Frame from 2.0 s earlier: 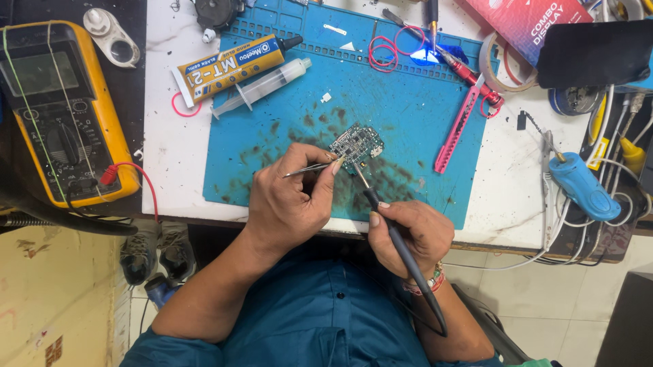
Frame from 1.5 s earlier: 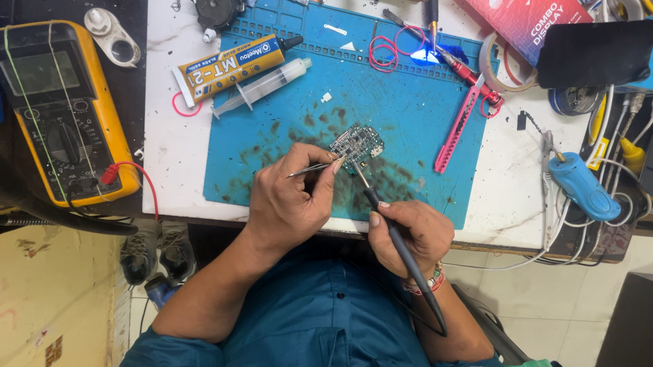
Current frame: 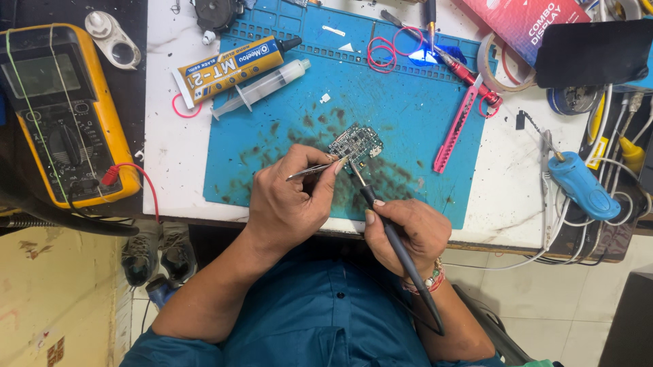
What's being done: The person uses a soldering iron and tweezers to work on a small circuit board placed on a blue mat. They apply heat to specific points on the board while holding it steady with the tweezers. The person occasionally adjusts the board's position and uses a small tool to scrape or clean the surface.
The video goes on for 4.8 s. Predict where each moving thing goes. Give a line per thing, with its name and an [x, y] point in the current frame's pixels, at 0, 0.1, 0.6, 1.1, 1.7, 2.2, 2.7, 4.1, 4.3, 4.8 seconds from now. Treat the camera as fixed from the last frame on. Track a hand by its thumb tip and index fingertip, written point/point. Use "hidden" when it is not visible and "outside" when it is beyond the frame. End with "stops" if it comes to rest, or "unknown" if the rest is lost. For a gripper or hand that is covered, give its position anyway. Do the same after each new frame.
metal tweezers: [311, 170] [311, 170] [311, 170] [311, 170] [281, 149] [281, 162] [308, 169] stops
left hand: [336, 163]/[324, 163] [336, 163]/[323, 163] [336, 162]/[323, 162] [335, 162]/[322, 162] [306, 143]/[292, 140] [316, 155]/[304, 153] [332, 163]/[322, 161] stops

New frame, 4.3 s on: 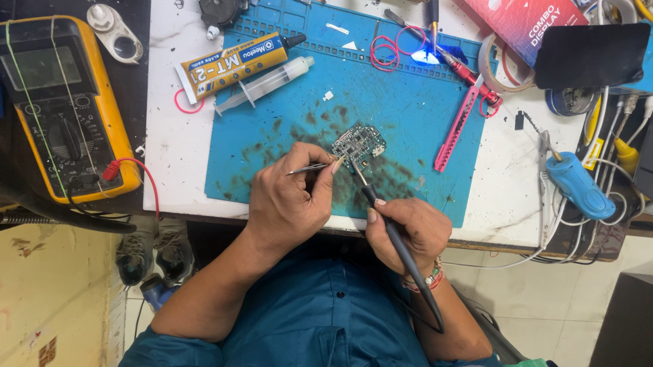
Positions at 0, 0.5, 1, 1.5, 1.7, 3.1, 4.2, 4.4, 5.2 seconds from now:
black-handled soldering iron: [394, 238] [397, 239] [410, 225] [402, 250] [419, 261] [440, 206] [428, 220] [426, 219] [424, 215]
metal tweezers: [309, 167] [309, 167] [303, 158] [309, 169] [313, 172] [318, 171] [329, 154] stops
small circuit board: [358, 145] [358, 145] [358, 149] [357, 156] [358, 158] [371, 149] [370, 140] stops
left hand: [333, 162]/[324, 160] [333, 161]/[323, 161] [329, 155]/[318, 145] [334, 166]/[325, 161] [338, 174]/[329, 169] [344, 161]/[337, 150] [354, 152]/[350, 148] stops
right hand: [374, 209]/[381, 202] [379, 209]/[385, 204] [399, 200]/[412, 192] [391, 226]/[392, 217] [392, 219]/[396, 210] [429, 183]/[434, 152] [396, 186]/[404, 183] stops

